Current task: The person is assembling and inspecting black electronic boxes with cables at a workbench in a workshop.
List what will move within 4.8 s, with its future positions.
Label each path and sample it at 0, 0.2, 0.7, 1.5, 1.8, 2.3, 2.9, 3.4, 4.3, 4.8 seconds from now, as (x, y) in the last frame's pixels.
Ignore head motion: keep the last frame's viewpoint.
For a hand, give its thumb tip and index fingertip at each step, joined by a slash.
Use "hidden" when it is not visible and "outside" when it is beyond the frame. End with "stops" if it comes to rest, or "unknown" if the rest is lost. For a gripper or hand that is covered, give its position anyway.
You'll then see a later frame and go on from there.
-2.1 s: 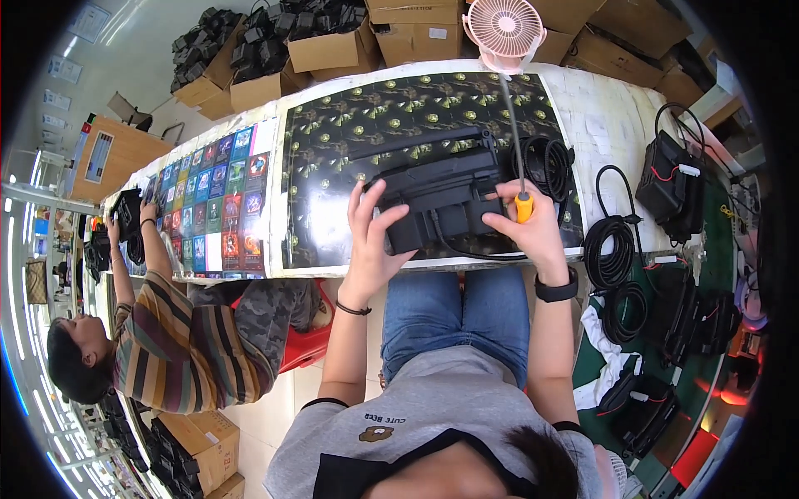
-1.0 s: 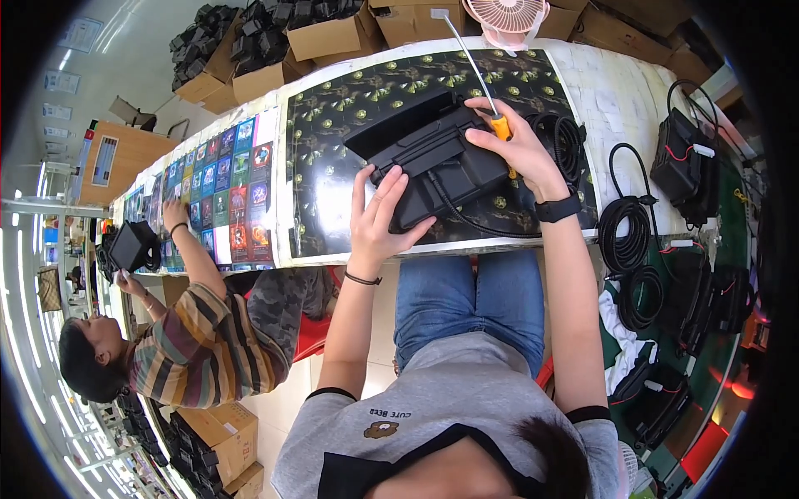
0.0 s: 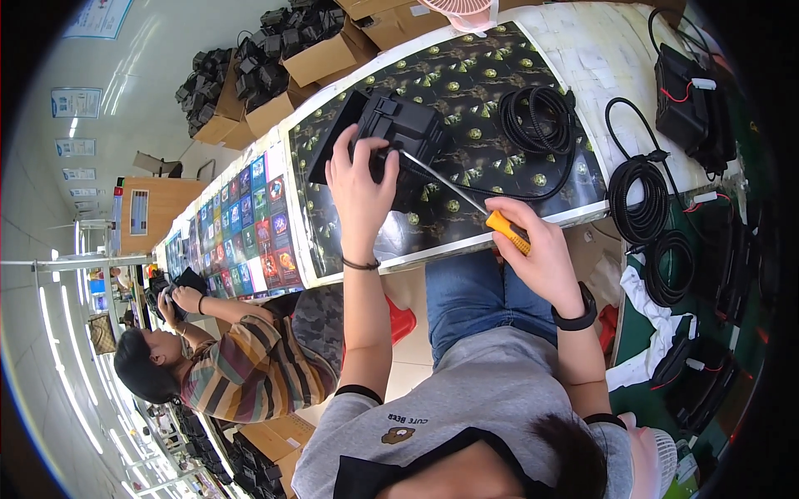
yellow-handled screwdriver: (481, 210) (481, 201) (460, 198) (474, 217) (449, 218) (452, 243) (502, 120) (493, 121) (524, 122) (687, 108)
black hinged electronic box: (385, 143) (380, 143) (371, 145) (371, 153) (371, 151) (371, 161) (403, 197) (425, 199) (368, 202) (253, 212)
left hand: (394, 151)/(379, 134) (393, 132)/(367, 103) (375, 170)/(333, 152) (384, 183)/(353, 165) (382, 183)/(352, 166) (382, 204)/(350, 186) (397, 247)/(372, 225) (378, 235)/(363, 204) (385, 253)/(364, 245) (243, 228)/(233, 232)
right hand: (501, 233)/(498, 198) (504, 229)/(497, 198) (488, 224)/(474, 203) (496, 239)/(480, 215) (473, 247)/(460, 223) (476, 270)/(459, 243) (473, 156)/(487, 126) (463, 164)/(484, 128) (521, 152)/(536, 128) (663, 120)/(681, 113)

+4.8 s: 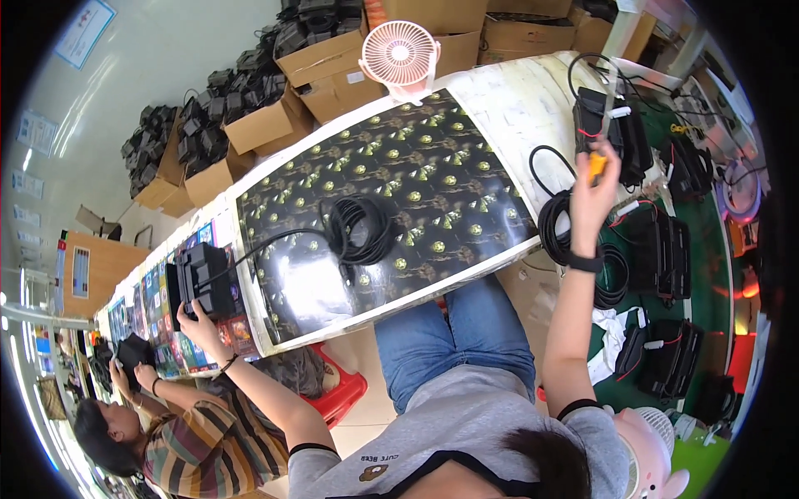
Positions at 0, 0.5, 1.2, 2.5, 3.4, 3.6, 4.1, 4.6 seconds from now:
yellow-handled screwdriver: (603, 140) (645, 148) (647, 143) (473, 138) (488, 139) (511, 125) (497, 141) (496, 139)
black hinged electronic box: (612, 135) (612, 135) (612, 135) (401, 223) (415, 221) (425, 212) (436, 225) (434, 226)
coiled black cable: (360, 230) (355, 233) (179, 278) (185, 287) stops
coiled black cable: hidden hidden hidden (397, 271) (301, 273) stops
left hand: (193, 297)/(182, 301) (376, 238)/(364, 217) (161, 300)/(174, 283) (393, 301)/(394, 281) (361, 313)/(364, 298) (358, 326)/(354, 301) (397, 293)/(399, 274) (405, 259)/(398, 254)
right hand: (582, 156)/(597, 145) (627, 148)/(642, 152) (627, 147)/(640, 145) (463, 166)/(464, 144) (481, 154)/(479, 142) (507, 141)/(494, 128) (492, 154)/(488, 144) (488, 156)/(486, 144)

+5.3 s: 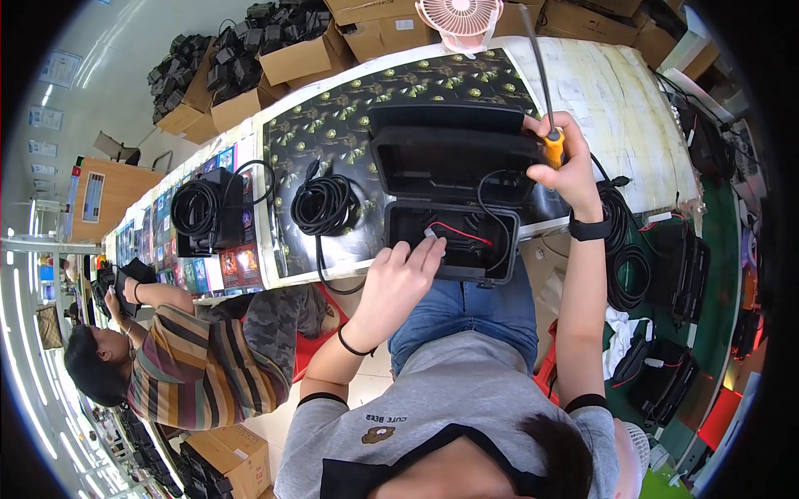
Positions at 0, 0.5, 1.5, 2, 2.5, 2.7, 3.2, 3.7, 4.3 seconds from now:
yellow-handled screwdriver: (551, 125) (520, 146) (481, 142) (475, 119) (469, 152) (469, 153) (543, 141) (517, 151) (520, 139)
black hinged electronic box: (452, 193) (451, 192) (426, 194) (418, 191) (409, 193) (409, 191) (418, 189) (430, 177) (425, 180)
left hand: (420, 269)/(436, 236) (425, 255)/(416, 217) (487, 252)/(496, 219) (405, 238)/(357, 229) (397, 221)/(363, 202) (393, 220)/(361, 198) (415, 237)/(375, 187) (429, 225)/(391, 184) (430, 227)/(388, 186)
right hand: (525, 165)/(536, 127) (515, 200)/(526, 157) (486, 197)/(490, 151) (467, 162)/(478, 131) (462, 192)/(475, 166) (462, 192)/(474, 165) (506, 158)/(515, 146) (501, 165)/(507, 159) (496, 150)/(496, 142)

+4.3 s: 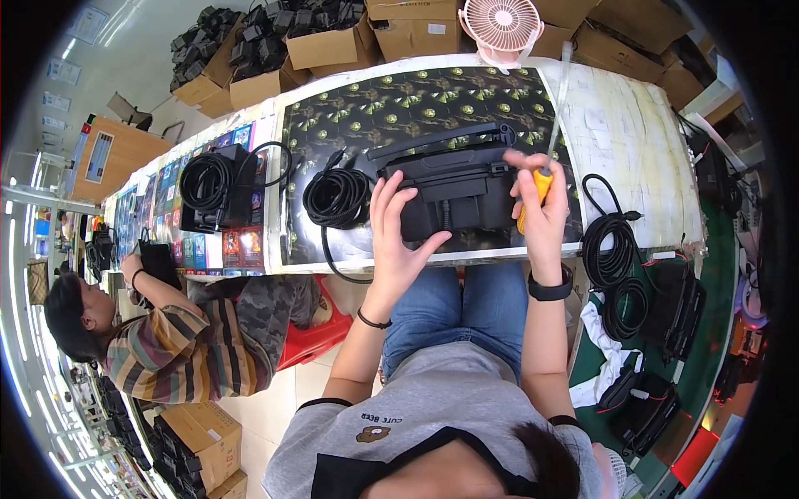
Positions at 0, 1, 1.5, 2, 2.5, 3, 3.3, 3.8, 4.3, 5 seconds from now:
yellow-handled screwdriver: (548, 162) (513, 87) (471, 95) (505, 183) (474, 214) (473, 213) (469, 212) (455, 207) (457, 216) (436, 219)
black hinged electronic box: (449, 187) (461, 165) (458, 163) (408, 129) stops
left hand: (445, 234)/(412, 189) (460, 150)/(460, 109) (462, 162)/(466, 123) (410, 129)/(387, 98) (403, 135)/(385, 99) (412, 132)/(387, 99) (393, 114)/(388, 104) (371, 118)/(365, 95) (367, 120)/(365, 103) (366, 127)/(374, 119)
right hand: (524, 169)/(525, 161) (491, 88)/(504, 80) (476, 109)/(482, 96) (507, 203)/(515, 182) (488, 241)/(490, 217) (485, 240)/(484, 221) (483, 238)/(480, 220) (469, 235)/(467, 212) (474, 240)/(463, 215) (453, 255)/(451, 218)

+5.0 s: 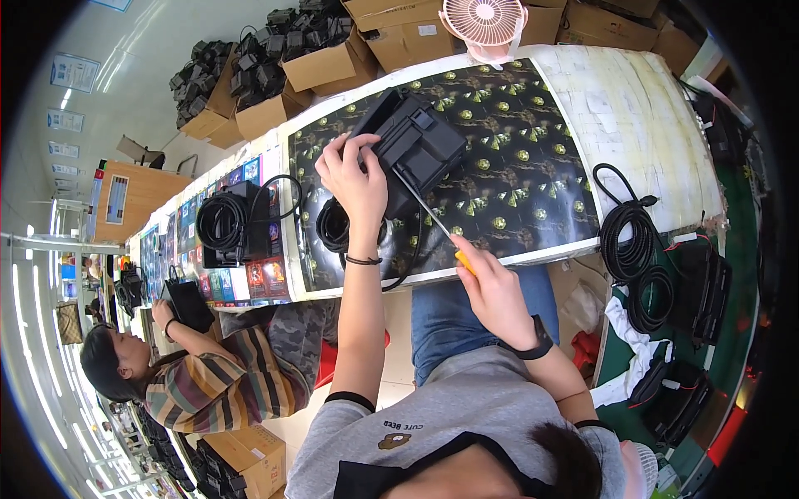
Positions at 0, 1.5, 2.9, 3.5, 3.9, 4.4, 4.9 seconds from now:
yellow-handled screwdriver: (447, 235) (524, 170) (520, 171) (531, 166) (522, 187) (555, 179) (707, 287)
black hinged electronic box: (407, 143) (432, 211) (420, 248) (437, 196) (448, 185) (435, 176) (345, 156)
coiled black cable: (345, 225) (345, 225) (345, 225) (345, 225) (344, 222) (414, 174) (315, 160)
left hand: (366, 150)/(372, 141) (408, 204)/(377, 165) (445, 290)/(412, 295) (411, 217)/(391, 201) (361, 236)/(331, 213) (454, 228)/(452, 180) (372, 164)/(353, 148)
right hand: (468, 268)/(461, 233) (478, 194)/(504, 175) (476, 200)/(496, 183) (487, 195)/(512, 176) (478, 218)/(505, 203) (535, 189)/(534, 184) (688, 296)/(708, 298)

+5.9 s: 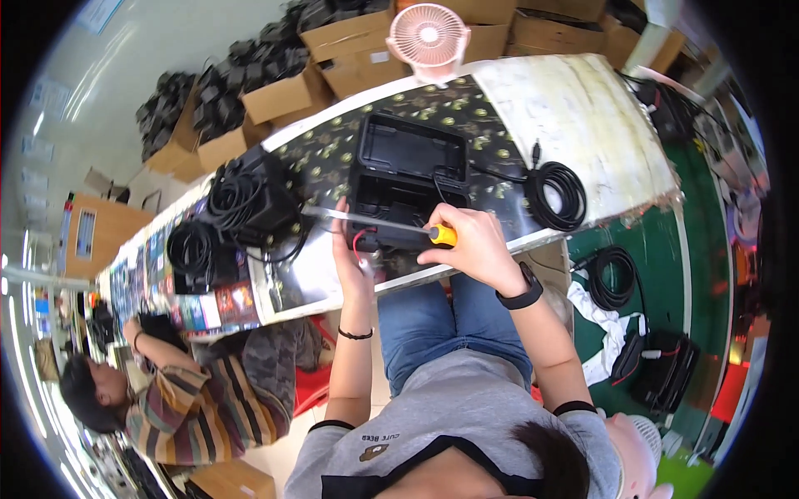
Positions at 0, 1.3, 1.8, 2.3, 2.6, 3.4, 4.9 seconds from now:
yellow-handled screwdriver: (415, 230) (489, 206) (491, 193) (472, 138) (508, 164) (486, 165) (474, 157)
black hinged electronic box: (409, 181) (401, 213) (398, 217) (401, 219) (397, 210) stops
left hand: (332, 229)/(345, 207) (378, 251)/(380, 240) (440, 289)/(433, 226) (431, 285)/(448, 264) (438, 275)/(450, 252) (377, 256)/(336, 254) (354, 238)/(354, 238)
right hand: (427, 253)/(444, 227) (454, 246)/(478, 235) (455, 229)/(476, 208) (441, 169)/(459, 158) (452, 203)/(484, 184) (443, 190)/(466, 194) (437, 185)/(467, 185)

